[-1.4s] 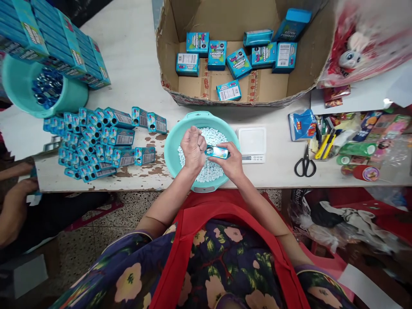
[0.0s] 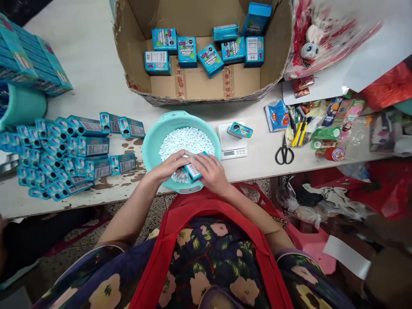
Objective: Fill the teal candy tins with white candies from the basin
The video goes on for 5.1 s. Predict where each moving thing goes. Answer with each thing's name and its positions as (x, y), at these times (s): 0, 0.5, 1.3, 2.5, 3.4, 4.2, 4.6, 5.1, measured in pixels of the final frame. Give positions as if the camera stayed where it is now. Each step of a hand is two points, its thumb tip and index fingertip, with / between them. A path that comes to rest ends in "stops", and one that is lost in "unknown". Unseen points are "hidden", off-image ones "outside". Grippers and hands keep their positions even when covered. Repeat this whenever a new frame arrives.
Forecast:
teal candy tin: (240, 130) (240, 130) (240, 130) (240, 130) (240, 130) (235, 129) (220, 162) (209, 165)
teal candy tin: (195, 168) (234, 175) (247, 172) (256, 171) (256, 174) (253, 167) (249, 169) (249, 169)
left hand: (198, 160)/(201, 160) (208, 151)/(206, 148) (214, 147)/(215, 147) (241, 131)/(247, 131) (240, 126)/(240, 127) (241, 140)/(243, 128) (233, 179)/(230, 161) (193, 144)/(206, 151)
right hand: (202, 180)/(196, 165) (236, 184)/(241, 177) (248, 178)/(253, 174) (259, 177)/(261, 174) (258, 180)/(262, 176) (256, 172)/(265, 170) (241, 184)/(270, 174) (214, 175)/(220, 165)

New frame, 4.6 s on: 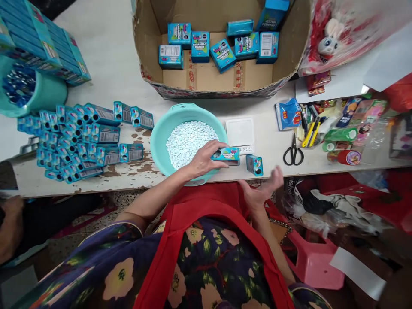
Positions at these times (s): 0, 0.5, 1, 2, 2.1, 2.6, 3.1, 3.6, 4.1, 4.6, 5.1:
teal candy tin: (226, 155) (216, 159) (213, 157) (139, 140) stops
teal candy tin: (255, 165) (255, 165) (255, 165) (253, 165) (251, 168) (248, 167) (210, 157) (200, 161) (202, 159) stops
left hand: (238, 173)/(236, 155) (200, 136)/(212, 144) (197, 138)/(207, 141) (156, 144)/(141, 142) (154, 142)/(137, 139) (210, 149)/(201, 146) (203, 146)/(201, 148) (190, 137)/(191, 145) (195, 132)/(196, 141) (196, 131)/(199, 142) (190, 129)/(200, 143)
right hand: (245, 180)/(277, 171) (219, 168)/(226, 160) (214, 166)/(221, 157) (275, 172)/(261, 166) (270, 175)/(260, 170) (254, 173)/(266, 165) (212, 164)/(220, 155) (201, 165)/(205, 158) (203, 166)/(208, 158) stops

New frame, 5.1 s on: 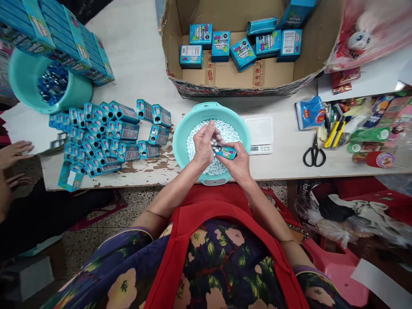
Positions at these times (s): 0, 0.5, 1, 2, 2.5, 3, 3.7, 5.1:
teal candy tin: (225, 152) (226, 156) (237, 152) (214, 150) (221, 151) (220, 150) (227, 147) (273, 125)
left hand: (218, 122)/(225, 137) (213, 123)/(219, 126) (224, 147)/(222, 146) (205, 121)/(207, 133) (215, 121)/(215, 135) (218, 123)/(216, 131) (201, 123)/(204, 133) unknown
right hand: (225, 159)/(231, 151) (227, 163)/(234, 154) (236, 158)/(246, 152) (215, 156)/(219, 149) (220, 156)/(225, 149) (220, 156)/(224, 149) (229, 159)/(235, 145) (288, 139)/(303, 127)

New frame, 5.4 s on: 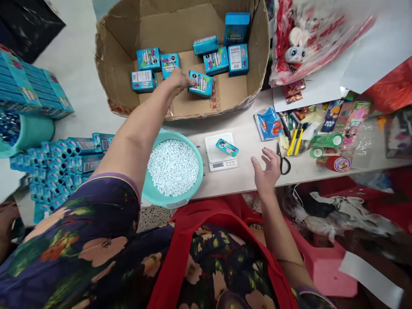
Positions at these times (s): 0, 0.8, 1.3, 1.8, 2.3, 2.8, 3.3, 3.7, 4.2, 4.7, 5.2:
teal candy tin: (227, 148) (227, 148) (149, 120) (108, 124) stops
teal candy tin: (196, 100) (208, 186) (232, 186) (210, 178) (195, 195) (182, 178) (171, 180) (170, 179) (171, 179) (172, 179) (176, 179)
right hand: (262, 162)/(271, 153) (208, 205)/(218, 178) (239, 194)/(240, 176) (213, 187)/(218, 176) (202, 198)/(205, 188) (184, 185)/(192, 173) (172, 185)/(177, 176) (173, 184)/(176, 175) (173, 184)/(176, 175) (174, 186)/(176, 177) (179, 188)/(185, 175)

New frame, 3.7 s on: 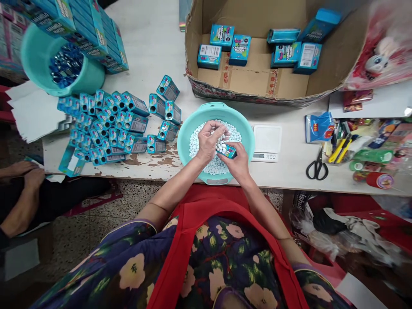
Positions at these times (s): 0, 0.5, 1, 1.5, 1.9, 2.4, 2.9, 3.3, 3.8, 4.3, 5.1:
teal candy tin: (226, 150) (229, 150) (229, 151) (237, 150) (235, 153) (228, 153) (230, 150) (230, 150) (229, 151) (228, 149) (275, 132)
left hand: (233, 129)/(229, 131) (232, 130)/(230, 133) (236, 135)/(237, 138) (227, 157)/(217, 148) (225, 143)/(220, 144) (227, 132)/(221, 129) (235, 130)/(227, 132) (236, 123)/(229, 135) (237, 122)/(231, 134) (218, 118)/(222, 126) (285, 59)/(293, 39)
right hand: (227, 156)/(232, 148) (229, 156)/(234, 147) (229, 158)/(233, 150) (237, 159)/(245, 149) (236, 161)/(242, 151) (229, 160)/(233, 150) (230, 157)/(234, 149) (230, 157)/(234, 148) (228, 157)/(233, 148) (228, 158)/(234, 148) (285, 148)/(303, 137)

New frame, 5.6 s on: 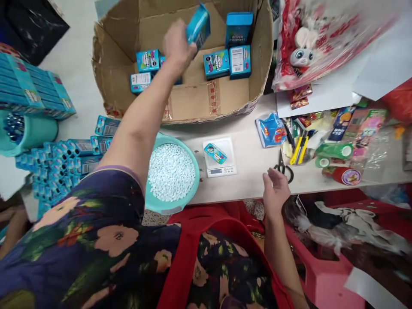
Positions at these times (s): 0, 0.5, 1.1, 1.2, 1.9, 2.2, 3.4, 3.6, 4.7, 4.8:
teal candy tin: (215, 154) (215, 154) (215, 154) (215, 154) (215, 154) (215, 154) (215, 154) (215, 154) (123, 133) (128, 135)
teal candy tin: (198, 27) (205, 205) (222, 198) (222, 197) (237, 193) (238, 192) (243, 193) (243, 192) (223, 185) (225, 186)
left hand: (203, 48)/(193, 33) (196, 210)/(202, 201) (172, 171)/(175, 174) (172, 166)/(173, 173) (218, 152)/(219, 151) (216, 153)/(221, 150) (219, 151)/(219, 148) (210, 144)/(211, 146) (126, 144)/(124, 146) (135, 140)/(131, 144)
right hand: (272, 178)/(278, 173) (212, 215)/(220, 200) (231, 207)/(241, 199) (231, 206)/(240, 198) (247, 202)/(255, 195) (247, 200)/(255, 194) (253, 203)/(262, 198) (253, 203)/(261, 198) (230, 192)/(240, 184) (238, 189)/(240, 184)

